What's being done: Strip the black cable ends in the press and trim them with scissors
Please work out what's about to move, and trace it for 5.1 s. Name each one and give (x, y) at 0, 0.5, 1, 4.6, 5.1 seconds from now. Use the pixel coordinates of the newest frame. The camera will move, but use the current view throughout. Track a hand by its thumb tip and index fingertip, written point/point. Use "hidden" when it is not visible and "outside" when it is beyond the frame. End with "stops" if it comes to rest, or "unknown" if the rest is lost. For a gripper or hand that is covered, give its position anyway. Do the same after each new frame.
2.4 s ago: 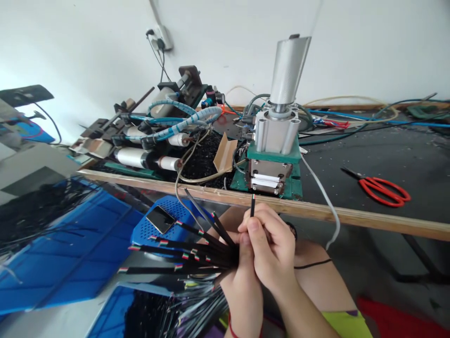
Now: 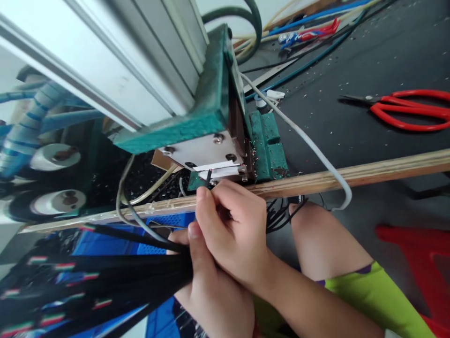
bundle of black cables: (137, 274) outside outside outside (131, 280)
right hand: (199, 192)/(219, 232) (166, 300)/(158, 337) (168, 290)/(172, 334) (153, 335)/outside (197, 193)/(213, 236)

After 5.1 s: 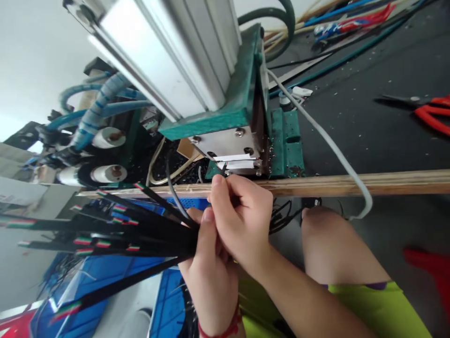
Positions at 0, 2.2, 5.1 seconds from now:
bundle of black cables: (158, 238) (152, 303) hidden
left hand: (216, 214)/(211, 207) (207, 255)/(210, 248) unknown
right hand: (214, 177)/(224, 216) (195, 245)/(188, 270) unknown

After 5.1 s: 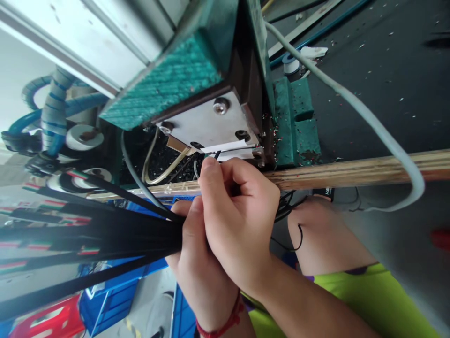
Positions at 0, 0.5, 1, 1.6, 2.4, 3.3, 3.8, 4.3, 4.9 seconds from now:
bundle of black cables: hidden (122, 236) (132, 296) hidden hidden hidden hidden hidden hidden

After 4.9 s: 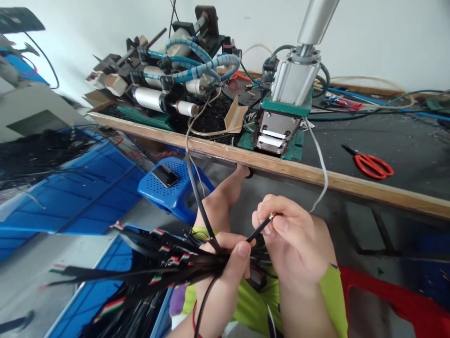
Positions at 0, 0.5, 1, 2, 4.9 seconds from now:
bundle of black cables: (193, 265) (201, 262) (200, 263) (199, 250) (168, 221)
right hand: (271, 216)/(258, 220) (270, 217)/(263, 224) (262, 217)/(255, 221) (255, 222)/(243, 224) (264, 271)/(255, 268)

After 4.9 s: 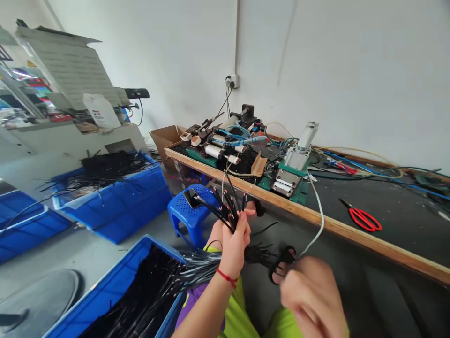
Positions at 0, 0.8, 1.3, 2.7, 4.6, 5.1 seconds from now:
bundle of black cables: (226, 218) (222, 206) (239, 203) hidden (224, 204) (228, 209)
left hand: (246, 208)/(252, 213) (243, 194)/(244, 207) (255, 195)/(255, 204) unknown
right hand: (275, 282)/(269, 277) (300, 240)/(312, 238) (316, 250)/(316, 256) (333, 193)/(327, 196) (331, 245)/(330, 250) (365, 215)/(367, 217)

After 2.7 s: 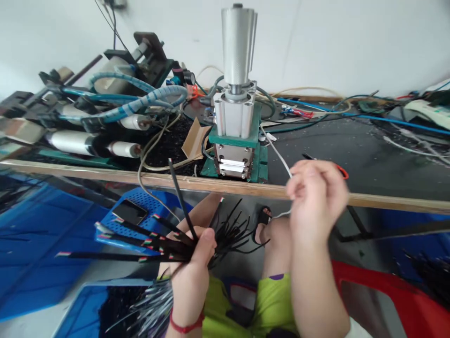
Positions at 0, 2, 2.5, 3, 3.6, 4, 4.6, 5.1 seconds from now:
bundle of black cables: hidden (82, 302) (100, 308) (120, 305) (134, 318) (156, 316) (157, 314) (163, 310)
red-handled scissors: (330, 167) (330, 167) (327, 171) (346, 221) outside outside outside outside
right hand: (300, 167)/(293, 174) (303, 218)/(302, 223) (329, 171)/(332, 175) (319, 220)/(328, 223) outside outside outside outside

